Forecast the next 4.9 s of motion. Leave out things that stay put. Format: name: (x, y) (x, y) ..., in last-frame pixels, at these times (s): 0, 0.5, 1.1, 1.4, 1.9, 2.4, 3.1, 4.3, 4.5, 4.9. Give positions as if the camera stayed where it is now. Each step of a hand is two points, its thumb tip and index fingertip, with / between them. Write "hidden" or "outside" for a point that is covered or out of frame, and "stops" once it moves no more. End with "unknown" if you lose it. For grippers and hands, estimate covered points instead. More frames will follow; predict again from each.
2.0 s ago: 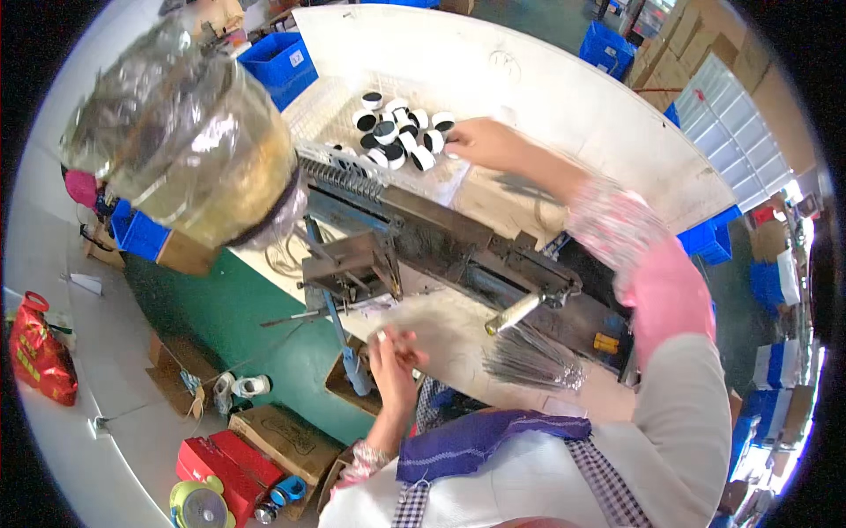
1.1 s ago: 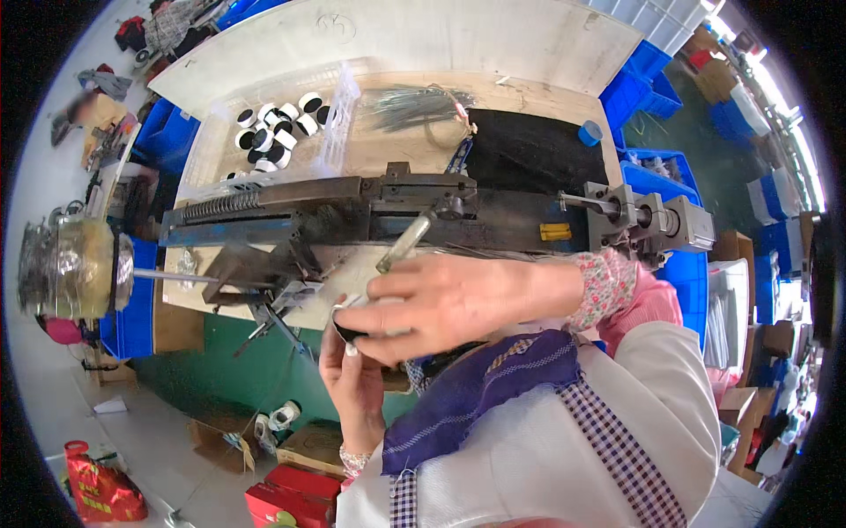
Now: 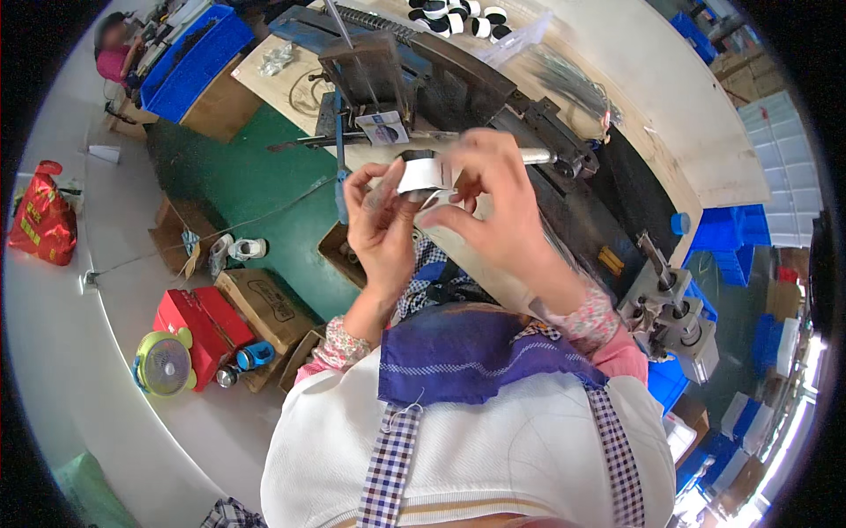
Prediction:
black bristle bundle with white band: (420, 174) (416, 139) (321, 145) (335, 130) (370, 104) (375, 108) (373, 115) hidden hidden hidden
black bristle bundle with white band: hidden hidden hidden hidden hidden hidden hidden hidden (476, 13) (427, 91)
metal lever rod with wrapped weight: (337, 21) (337, 21) (332, 7) (339, 13) outside outside outside stops
left hand: (411, 198)/(399, 164) (358, 143)/(391, 114) (300, 162)/(305, 153) (312, 146)/(319, 145) (360, 111)/(364, 116) (373, 107)/(376, 115) (377, 119)/(377, 123) (374, 254)/(373, 249) (400, 252)/(407, 244) (417, 122)/(386, 76)
right hand: (432, 210)/(447, 160) (427, 168)/(394, 108) outside outside unknown

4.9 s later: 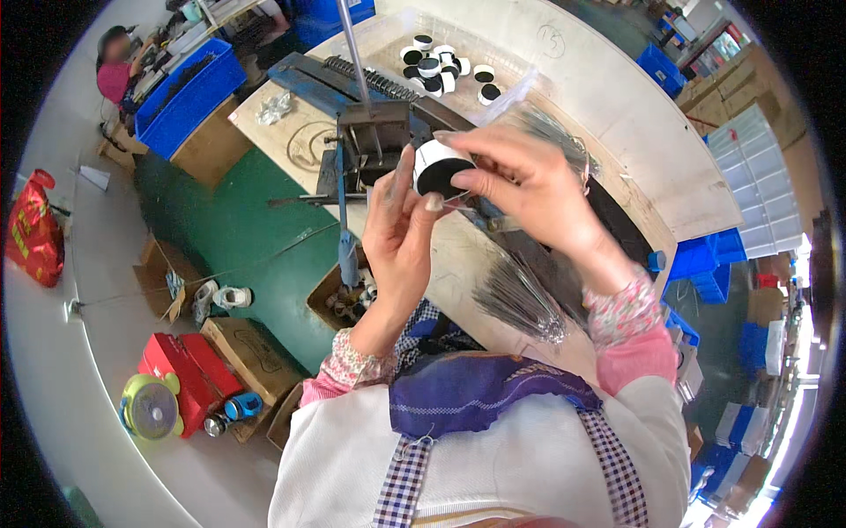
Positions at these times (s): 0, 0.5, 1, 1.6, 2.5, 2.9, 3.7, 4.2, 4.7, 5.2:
black bristle bundle with white band: (442, 169) (444, 215) (444, 227) (368, 235) (335, 221) (354, 193) (375, 158) (382, 159) (380, 168) (370, 173)
left hand: (430, 197)/(402, 150) (434, 234)/(420, 197) (412, 238)/(409, 227) (343, 243)/(351, 242) (310, 234)/(319, 222) (329, 206)/(338, 192) (369, 161)/(369, 167) (371, 155)/(373, 160) (369, 172)/(366, 179) (379, 180)/(369, 188)
right hand: (461, 180)/(451, 141) (452, 226)/(457, 202) (452, 263)/(437, 205) (391, 241)/(382, 198) (369, 189)/(373, 201) (349, 47)/(334, 53) outside outside/(343, 6) (569, 60)/(534, 58) (514, 85)/(516, 81)

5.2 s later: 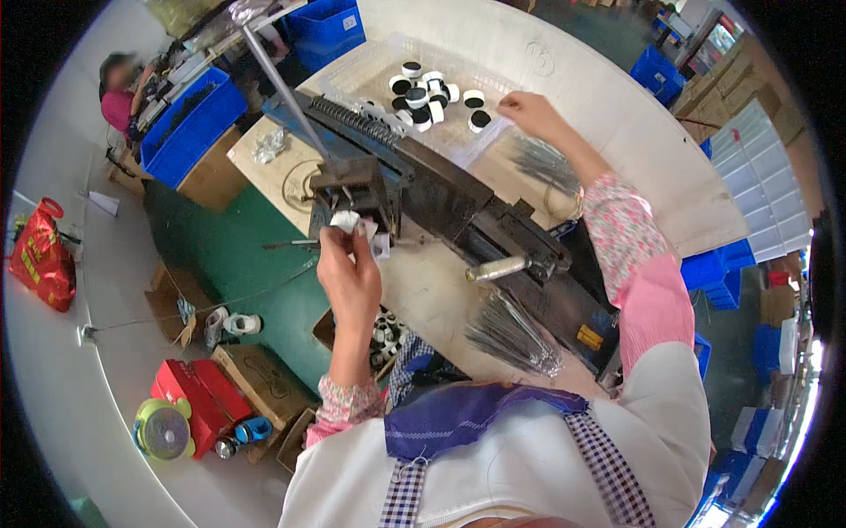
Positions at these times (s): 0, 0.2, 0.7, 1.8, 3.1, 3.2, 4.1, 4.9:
black bristle bundle with white band: (350, 222) (341, 245) hidden hidden hidden hidden hidden hidden
black bristle bundle with white band: hidden hidden (439, 107) (442, 279) (335, 243) (336, 236) (337, 216) (349, 197)
metal lever rod with wrapped weight: (284, 92) (284, 92) (284, 92) (284, 92) (284, 92) (297, 94) (303, 107) (321, 136)
left hand: (360, 228)/(351, 236) (338, 266)/(332, 262) (358, 360)/(355, 349) (431, 297)/(420, 265) (319, 260)/(325, 257) (316, 249)/(324, 244) (316, 231)/(325, 214) (330, 189)/(338, 192)
right hand: (498, 109)/(501, 104) (469, 130)/(475, 116) (441, 120)/(435, 95) (449, 289)/(454, 267) (343, 125)/(333, 100) (307, 103)/(297, 94) (279, 47)/(276, 73) (276, 37)/(269, 64)

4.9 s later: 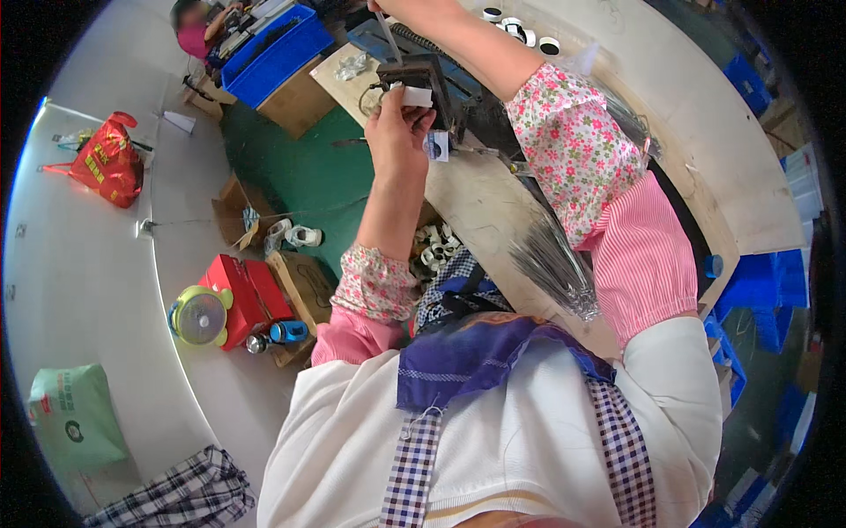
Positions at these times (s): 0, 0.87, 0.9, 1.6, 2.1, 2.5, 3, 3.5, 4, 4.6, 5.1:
black bristle bundle with white band: (414, 96) (413, 85) (414, 82) (419, 96) (415, 100) (369, 185) hidden hidden hidden hidden hidden
metal lever rod with wrapped weight: (387, 32) hidden hidden (371, 23) (371, 23) (371, 23) (371, 23) (371, 23) (371, 23) (371, 23) (355, 25)
left hand: (396, 86)/(404, 91) (412, 74)/(414, 82) (414, 71)/(415, 79) (413, 97)/(410, 101) (415, 101)/(410, 102) (373, 199)/(362, 196) (447, 240)/(451, 228) (452, 145)/(453, 153) (454, 141)/(460, 149) (436, 160)/(391, 125) (452, 86)/(396, 60)
right hand: outside outside outside (393, 2)/(387, 4) (442, 113)/(440, 117) (441, 127)/(442, 124) (458, 151)/(456, 135) (466, 136)/(470, 130) (482, 135)/(479, 131) outside outside

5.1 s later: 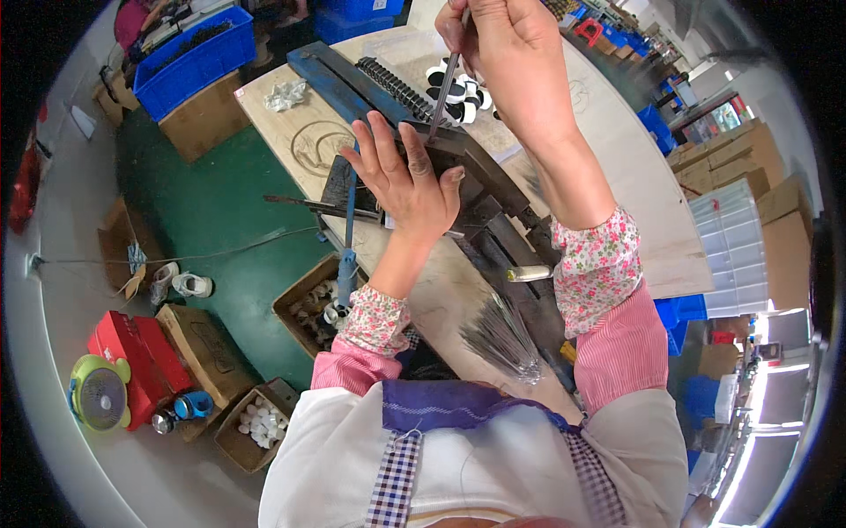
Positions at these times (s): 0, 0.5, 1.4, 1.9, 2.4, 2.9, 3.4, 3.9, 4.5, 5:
metal lever rod with wrapped weight: (449, 73) (478, 64) stops
flat gray metal strip: hidden (531, 396) (531, 396) (532, 404) (575, 379) (648, 354) (622, 318) (605, 293) hidden hidden
thin metal wire: hidden hidden hidden hidden hidden (600, 333) (596, 301) stops
left hand: (462, 164)/(408, 116) (384, 240)/(357, 195) (399, 265)/(391, 228) (534, 319)/(555, 304) (527, 345)/(548, 345) (566, 326)/(570, 326) (575, 294)/(574, 291) (525, 263)/(541, 297) (491, 291)/(478, 295) (419, 219)/(425, 231)
right hand: outside/(452, 5) (639, 297)/(625, 270) (516, 407)/(520, 387) (502, 405)/(511, 395) (537, 380)/(541, 371) (596, 352)/(604, 349) (591, 314)/(593, 307) (568, 280)/(569, 273) (561, 357)/(566, 334) (565, 336)/(577, 321)

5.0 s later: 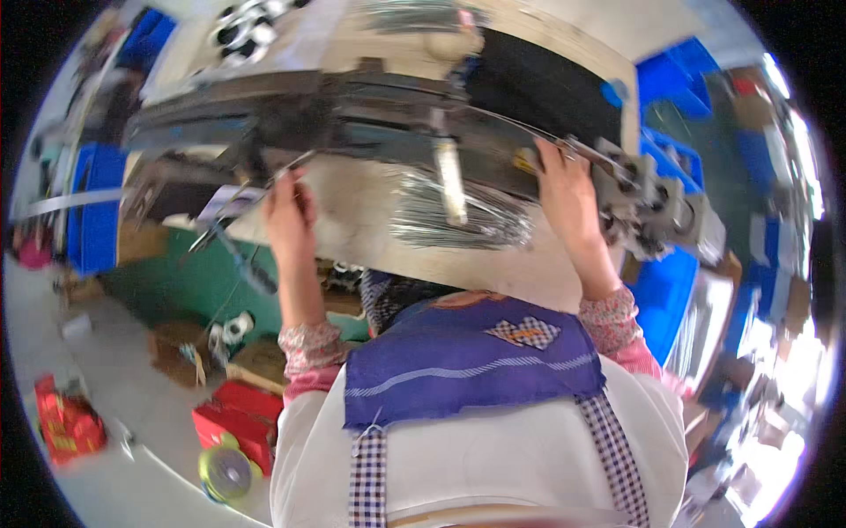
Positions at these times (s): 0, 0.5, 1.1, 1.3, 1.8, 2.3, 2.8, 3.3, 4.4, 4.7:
flat gray metal strip: hidden hidden hidden hidden (505, 99) (517, 80) (508, 103) (499, 105) (474, 114) hidden
small yellow grooved block: (526, 160) (522, 153) (507, 139) (500, 134) (482, 119) (501, 117) (491, 117) (491, 113) (485, 109) (483, 107)
left hand: (282, 173)/(302, 173) (489, 144)/(493, 168) (516, 144)/(519, 165) (525, 127)/(526, 146) (501, 124)/(511, 142) (479, 104)/(530, 116) (427, 109)/(508, 110) (426, 101)/(505, 112) (414, 107)/(490, 118) (403, 97)/(472, 124)
right hand: (540, 168)/(544, 141) (520, 152)/(533, 144) (503, 171)/(505, 166) (519, 198)/(525, 184) (508, 116)/(490, 101) (512, 102)/(494, 97) (535, 117)/(523, 97) (535, 120)/(520, 109) (507, 125)/(502, 114) (518, 127)/(518, 105)

